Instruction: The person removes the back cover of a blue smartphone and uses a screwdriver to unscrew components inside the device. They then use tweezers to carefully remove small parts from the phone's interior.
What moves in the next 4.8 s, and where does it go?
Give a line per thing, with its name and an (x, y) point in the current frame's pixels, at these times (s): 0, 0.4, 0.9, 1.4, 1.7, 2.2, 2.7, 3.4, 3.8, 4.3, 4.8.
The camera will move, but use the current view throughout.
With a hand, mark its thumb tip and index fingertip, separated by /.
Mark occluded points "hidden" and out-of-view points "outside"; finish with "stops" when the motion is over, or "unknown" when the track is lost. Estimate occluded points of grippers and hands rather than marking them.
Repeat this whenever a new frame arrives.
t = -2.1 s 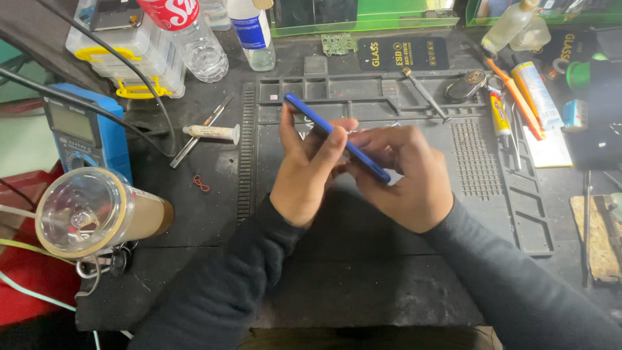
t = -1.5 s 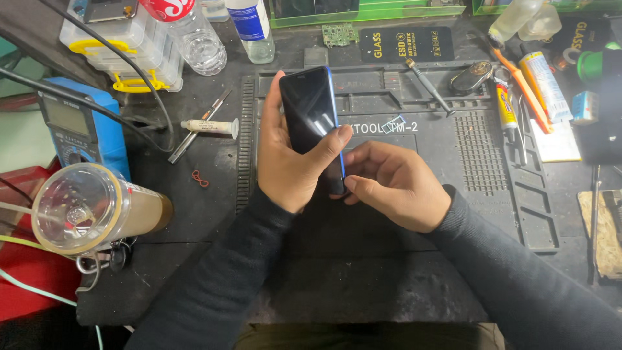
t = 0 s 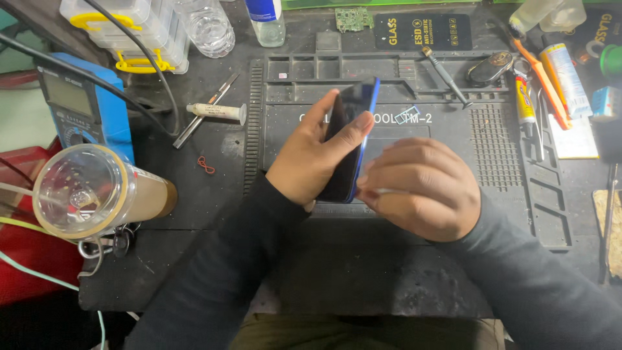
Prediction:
smartphone body with black screen: (347, 141) (346, 153) (340, 146) (344, 155) (350, 163) (348, 166) (335, 160) (374, 135) (369, 136) (372, 142) (377, 133)
blue phone back cover: (363, 144) (363, 157) (357, 150) (360, 160) (363, 168) (357, 173) (335, 166) (393, 127) (388, 128) (390, 131) (377, 111)
left hand: (368, 118)/(339, 93) (367, 131)/(344, 105) (363, 126)/(327, 100) (364, 133)/(338, 105) (358, 130)/(345, 109) (364, 135)/(359, 118) (344, 135)/(352, 97) (384, 162)/(380, 80) (374, 165)/(380, 91) (372, 167)/(388, 108) (369, 139)/(368, 74)
right hand: (363, 192)/(380, 200) (369, 201)/(372, 212) (368, 194)/(366, 199) (354, 195)/(363, 198) (353, 185)/(377, 178) (377, 157)/(407, 143) (397, 135)/(406, 107) (423, 156)/(399, 117) (412, 161)/(392, 122) (412, 158)/(398, 131) (421, 143)/(398, 108)

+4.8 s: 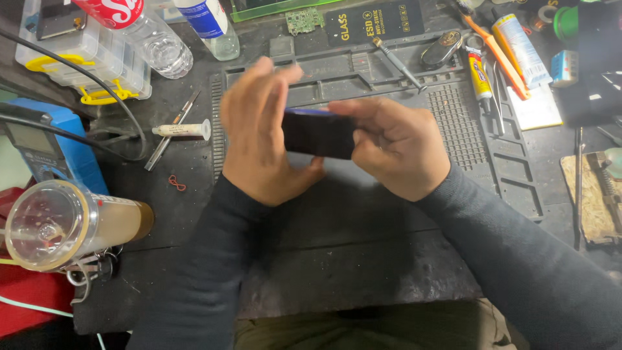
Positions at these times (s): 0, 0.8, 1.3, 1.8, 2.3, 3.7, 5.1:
smartphone body with black screen: (317, 134) (275, 123) (259, 114) (297, 125) (322, 135) (283, 123) (288, 127)
blue phone back cover: (313, 113) (271, 113) (273, 103) (325, 116) (336, 105) (281, 120) (289, 123)
left hand: (319, 139)/(277, 84) (298, 119)/(233, 106) (311, 130)/(193, 72) (291, 126)/(248, 76) (304, 124)/(295, 80) (302, 129)/(294, 102) (320, 132)/(299, 112)
right hand: (365, 137)/(335, 107) (342, 155)/(325, 139) (339, 170)/(336, 151) (336, 165)/(335, 109) (356, 146)/(340, 101) (317, 177)/(323, 134) (324, 189)/(335, 146)

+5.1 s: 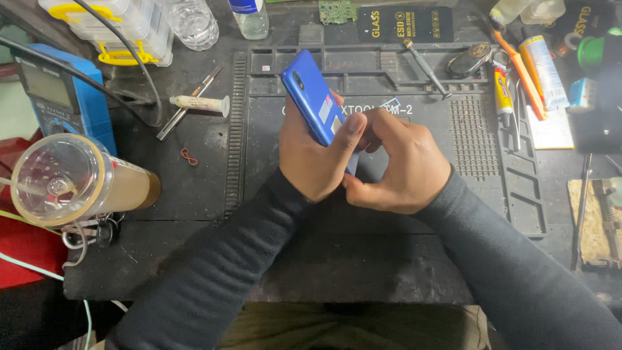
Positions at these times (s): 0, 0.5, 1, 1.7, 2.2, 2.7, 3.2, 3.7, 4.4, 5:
smartphone body with black screen: (319, 112) (339, 83) (343, 85) (320, 111) (359, 176) (361, 173) (360, 143) (358, 130) (260, 76) (247, 86)
blue phone back cover: (321, 107) (344, 76) (352, 80) (322, 103) (384, 188) (378, 181) (381, 155) (364, 154) (348, 120) (363, 72)
left hand: (358, 119)/(331, 98) (362, 138)/(324, 61) (362, 138)/(336, 60) (357, 120)/(326, 61) (374, 147)/(382, 124) (377, 173)/(386, 135) (351, 162)/(368, 122) (342, 154)/(357, 117) (243, 97)/(287, 53) (215, 70)/(255, 47)
right hand: (345, 178)/(359, 138) (366, 144)/(365, 115) (369, 146)/(371, 115) (336, 179)/(358, 107) (363, 196)/(398, 150) (368, 187)/(405, 152) (364, 166)/(403, 127) (347, 163)/(388, 133) (403, 106)/(408, 118) (413, 90)/(412, 86)

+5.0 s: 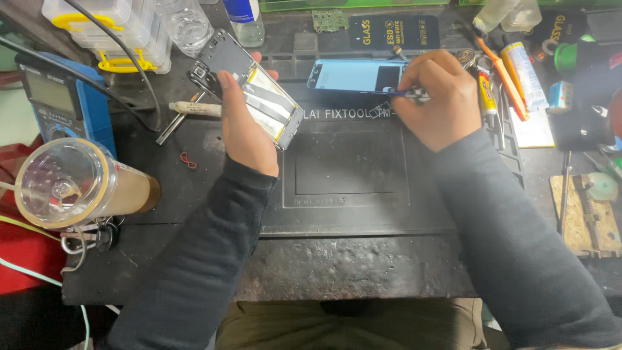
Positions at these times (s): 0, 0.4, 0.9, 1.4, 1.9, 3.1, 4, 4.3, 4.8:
smartphone body with black screen: (249, 91) (284, 101) (290, 104) (308, 127) (326, 146) (321, 134) (320, 135) (320, 136) (330, 143)
gray precision screwdriver: hidden hidden hidden (409, 68) (422, 62) (384, 120) (366, 137) (365, 135) (375, 137)
left hand: (218, 76)/(256, 54) (267, 91)/(287, 65) (274, 91)/(286, 84) (287, 99)/(291, 106) (270, 128)/(321, 76) (267, 118)/(332, 81) (285, 109)/(329, 84) (294, 105)/(331, 83) (316, 111)/(337, 93)
right hand: (406, 94)/(405, 90) (383, 96)/(389, 86) (389, 86)/(395, 85) (420, 78)/(430, 63) (443, 63)/(438, 66) (412, 122)/(396, 115) (362, 143)/(370, 133) (362, 141)/(371, 133) (370, 134)/(380, 137)

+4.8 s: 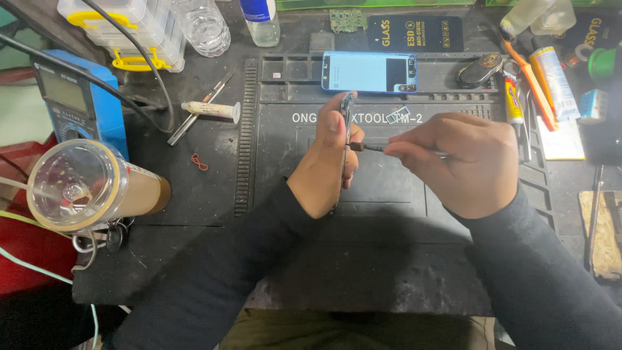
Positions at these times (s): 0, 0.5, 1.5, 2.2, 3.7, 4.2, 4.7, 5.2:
smartphone body with black screen: (345, 151) (341, 149) (338, 147) (333, 146) (315, 130) (305, 126) (319, 125) (317, 122)
gray precision screwdriver: (397, 150) (402, 145) (396, 142) (399, 135) hidden (405, 79) (376, 127) (382, 127)
left hand: (333, 118)/(354, 97) (326, 112)/(351, 94) (321, 110)/(345, 91) (309, 102)/(353, 144) (283, 89)/(329, 75) (260, 95)/(312, 63) (278, 94)/(335, 78) (282, 96)/(337, 85)
right hand: (390, 145)/(400, 147) (388, 154)/(418, 86) (391, 138)/(399, 114) (392, 135)/(400, 128) (388, 61)/(401, 72) (412, 91)/(405, 64) (382, 127)/(367, 112) (375, 122)/(372, 116)

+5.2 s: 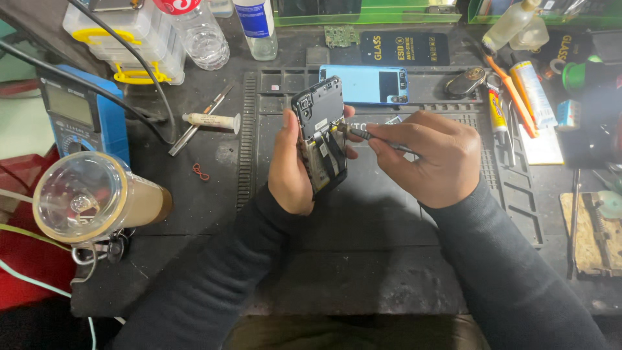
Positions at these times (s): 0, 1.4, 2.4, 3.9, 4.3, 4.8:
smartphone body with black screen: (321, 137) (344, 127) (336, 118) (317, 138) (306, 133) (299, 129)
gray precision screwdriver: (383, 141) (380, 143) (379, 140) (385, 127) (388, 112) (404, 93)
left hand: (288, 114)/(339, 101) (331, 128)/(350, 96) (323, 117)/(335, 88) (282, 100)/(329, 99) (261, 97)/(316, 94) (255, 96)/(306, 90)
right hand: (376, 137)/(374, 131) (387, 130)/(396, 161) (358, 150)/(375, 112) (395, 120)/(383, 125) (395, 117)/(384, 106) (393, 92)/(392, 76)

